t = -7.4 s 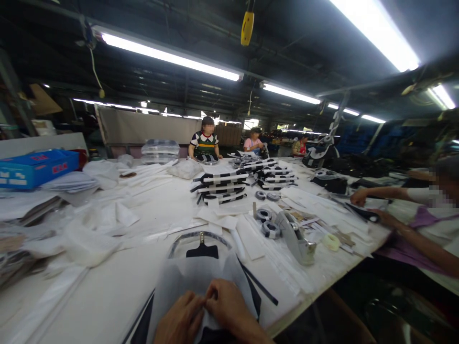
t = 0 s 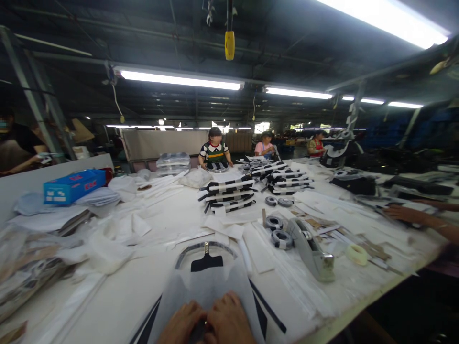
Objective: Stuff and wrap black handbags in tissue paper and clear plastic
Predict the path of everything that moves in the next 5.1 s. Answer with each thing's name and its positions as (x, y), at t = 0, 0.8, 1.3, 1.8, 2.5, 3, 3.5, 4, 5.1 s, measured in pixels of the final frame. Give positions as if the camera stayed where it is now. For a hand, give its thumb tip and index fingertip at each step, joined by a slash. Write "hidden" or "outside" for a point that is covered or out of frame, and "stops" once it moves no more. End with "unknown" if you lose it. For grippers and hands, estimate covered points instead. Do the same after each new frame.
white tissue paper sheet: (207, 294) (206, 296) (205, 296) (206, 297) (205, 298) (206, 296) (208, 303) (202, 313) (203, 311)
right hand: (209, 334)/(204, 327) (203, 337)/(205, 304) (203, 335)/(204, 306) (203, 335)/(203, 305) (204, 333)/(205, 306) (204, 334)/(205, 305) (211, 328)/(207, 308) (204, 304)/(203, 290) (207, 305)/(201, 290)

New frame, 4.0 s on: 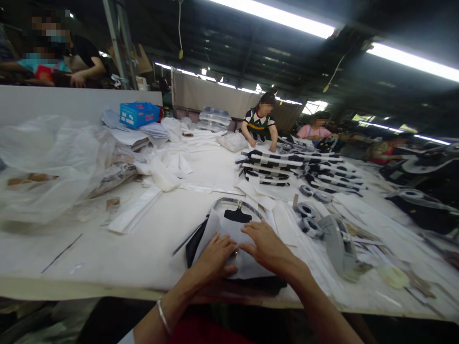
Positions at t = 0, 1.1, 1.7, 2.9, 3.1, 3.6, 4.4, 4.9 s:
left hand: (232, 267)/(240, 250) (217, 220)/(212, 205) (208, 219)/(210, 213) (231, 234)/(232, 234) (231, 236)/(233, 233) (235, 240)/(235, 233) (231, 237)/(233, 227) (233, 235)/(231, 231)
right hand: (241, 242)/(239, 232) (236, 242)/(232, 231) (236, 239)/(234, 229) (232, 242)/(232, 232) (232, 241)/(231, 232) (237, 238)/(235, 231) (238, 229)/(234, 225) (237, 229)/(237, 232)

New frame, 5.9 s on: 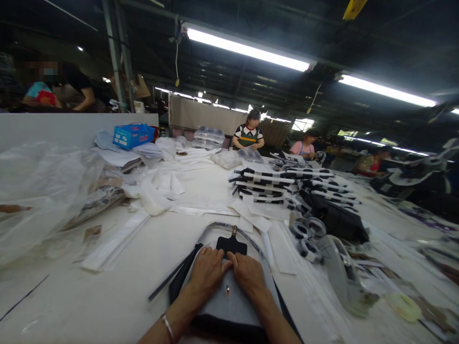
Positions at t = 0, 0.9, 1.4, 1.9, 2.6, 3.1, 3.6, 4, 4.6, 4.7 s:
black handbag: (228, 284) (228, 285) (227, 295) (228, 299) (230, 298) (229, 298) (229, 295) (228, 286) (231, 292) (230, 294)
left hand: (228, 261)/(223, 262) (220, 255)/(218, 257) (207, 254)/(217, 248) (207, 251)/(216, 245) (207, 254)/(217, 248) (210, 253)/(218, 249) (222, 308)/(230, 297) (224, 312)/(230, 304) (227, 324)/(234, 310) (228, 325)/(234, 310)
right hand: (231, 253)/(234, 264) (241, 247)/(248, 235) (233, 268)/(228, 266) (232, 295)/(228, 294) (230, 303)/(227, 300) (227, 305)/(228, 295) (228, 302)/(225, 291) (227, 305)/(226, 292) (233, 299)/(227, 293) (234, 296)/(227, 292)

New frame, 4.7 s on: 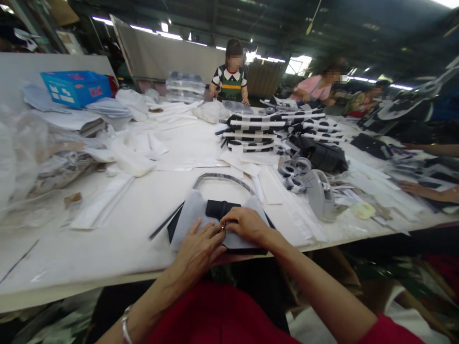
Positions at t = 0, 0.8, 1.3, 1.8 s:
left hand: (223, 245)/(227, 235) (218, 251)/(225, 235) (217, 246)/(229, 233) (213, 241)/(226, 230)
right hand: (226, 225)/(220, 224) (225, 231)/(228, 231) (242, 239)/(230, 224) (235, 241)/(229, 220)

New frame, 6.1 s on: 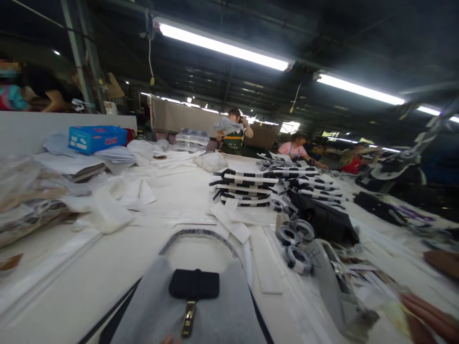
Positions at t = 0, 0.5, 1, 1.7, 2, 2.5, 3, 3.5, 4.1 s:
white foam pad: (233, 223) (237, 221) (226, 219) (204, 311) (200, 311) (200, 327) (202, 320) (200, 316) (198, 320)

